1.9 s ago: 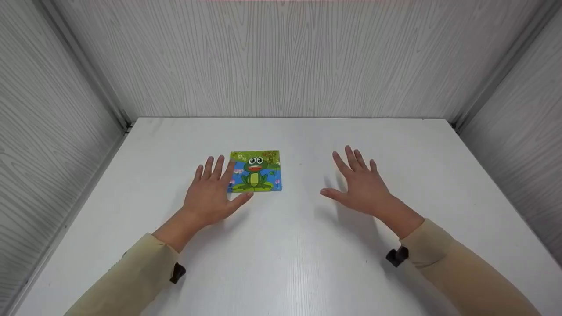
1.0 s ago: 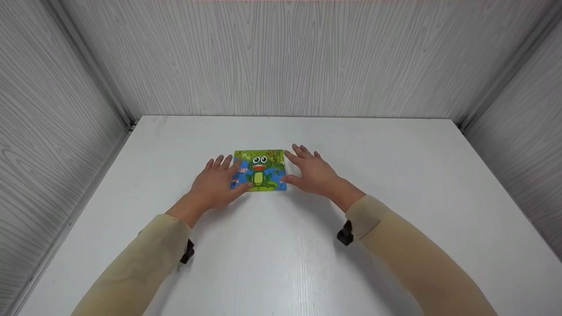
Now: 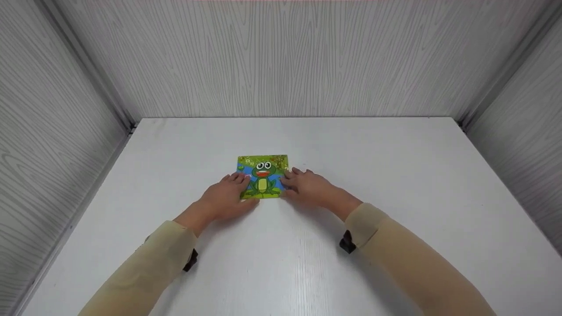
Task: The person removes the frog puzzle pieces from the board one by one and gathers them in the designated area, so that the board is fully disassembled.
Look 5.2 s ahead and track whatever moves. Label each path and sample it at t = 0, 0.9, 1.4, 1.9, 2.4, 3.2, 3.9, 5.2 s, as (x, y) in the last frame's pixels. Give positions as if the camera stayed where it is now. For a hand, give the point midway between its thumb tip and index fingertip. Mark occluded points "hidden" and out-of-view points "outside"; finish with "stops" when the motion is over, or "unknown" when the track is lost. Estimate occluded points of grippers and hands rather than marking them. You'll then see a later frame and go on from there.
frog puzzle board: (263, 176) (289, 201) (302, 213) (313, 217) stops
green and blue corner puzzle piece: (249, 165) (272, 187) (284, 198) (294, 202) stops
frog eyes puzzle piece: (263, 164) (289, 186) (302, 197) (312, 201) stops
green and brown corner puzzle piece: (279, 164) (306, 186) (319, 198) (330, 201) stops
left hand: (250, 184) (274, 212) (283, 224) (292, 229) stops
right hand: (278, 182) (307, 210) (322, 224) (336, 228) (323, 204) (293, 193) stops

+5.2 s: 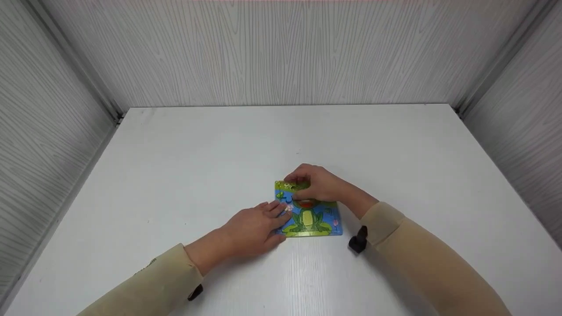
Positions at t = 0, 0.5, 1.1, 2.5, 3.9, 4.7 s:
green and blue corner puzzle piece: (288, 191) (319, 170) (346, 165) stops
right hand: (285, 184) (317, 162) (346, 158) (349, 161) (300, 179) (293, 189)

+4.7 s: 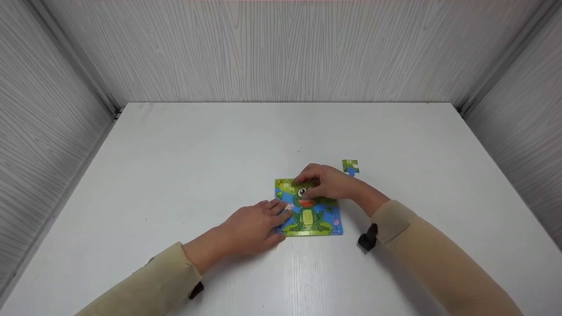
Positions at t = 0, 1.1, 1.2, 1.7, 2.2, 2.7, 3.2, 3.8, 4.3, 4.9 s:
frog eyes puzzle piece: (305, 190) (304, 190) (304, 189) (306, 188) (305, 188) (305, 188) (306, 189) (316, 177) (348, 163) (369, 161)
right hand: (293, 187) (292, 189) (292, 189) (294, 183) (294, 186) (295, 183) (299, 186) (312, 172) (342, 158) (365, 156)

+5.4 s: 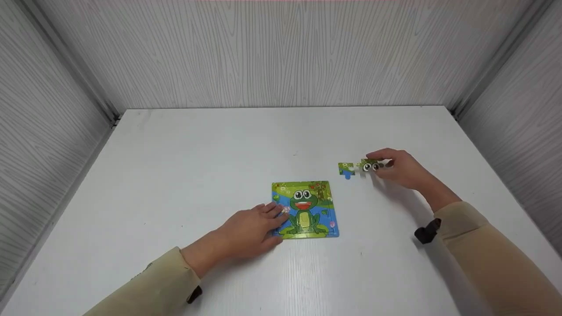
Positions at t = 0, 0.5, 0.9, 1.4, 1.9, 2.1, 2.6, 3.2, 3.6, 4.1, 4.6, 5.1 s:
right hand: (368, 160) (370, 162) (370, 163) (370, 162) (358, 158) (343, 163) (317, 179) (312, 191) stops

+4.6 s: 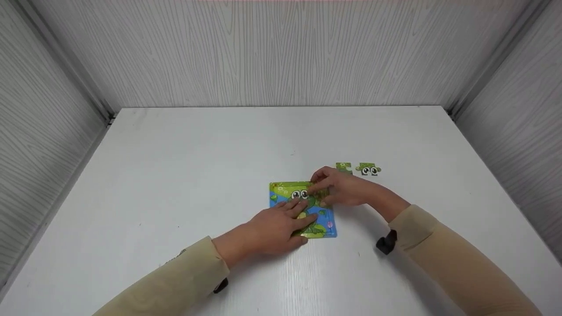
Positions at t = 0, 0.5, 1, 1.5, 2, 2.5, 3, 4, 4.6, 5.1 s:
green and brown corner puzzle piece: (319, 194) (319, 194) (319, 193) (318, 192) (319, 188) (323, 187) (345, 173) (383, 167) (391, 167) (393, 168)
right hand: (309, 195) (310, 196) (309, 194) (311, 190) (316, 180) (321, 182) (340, 167) (381, 160) (390, 161) (391, 163)

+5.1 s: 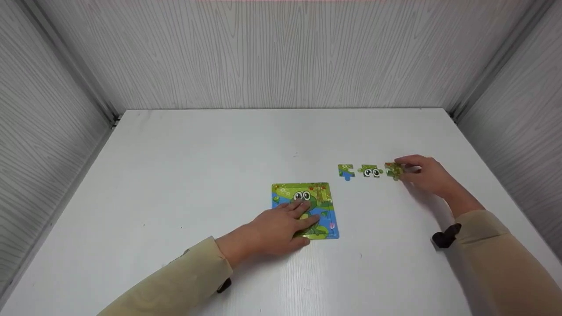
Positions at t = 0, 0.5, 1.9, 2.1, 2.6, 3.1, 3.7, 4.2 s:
left hand: (310, 223) (310, 223) (279, 232) (279, 233) unknown
right hand: (393, 165) (395, 165) (300, 181) (292, 188) (284, 196) (280, 203) stops

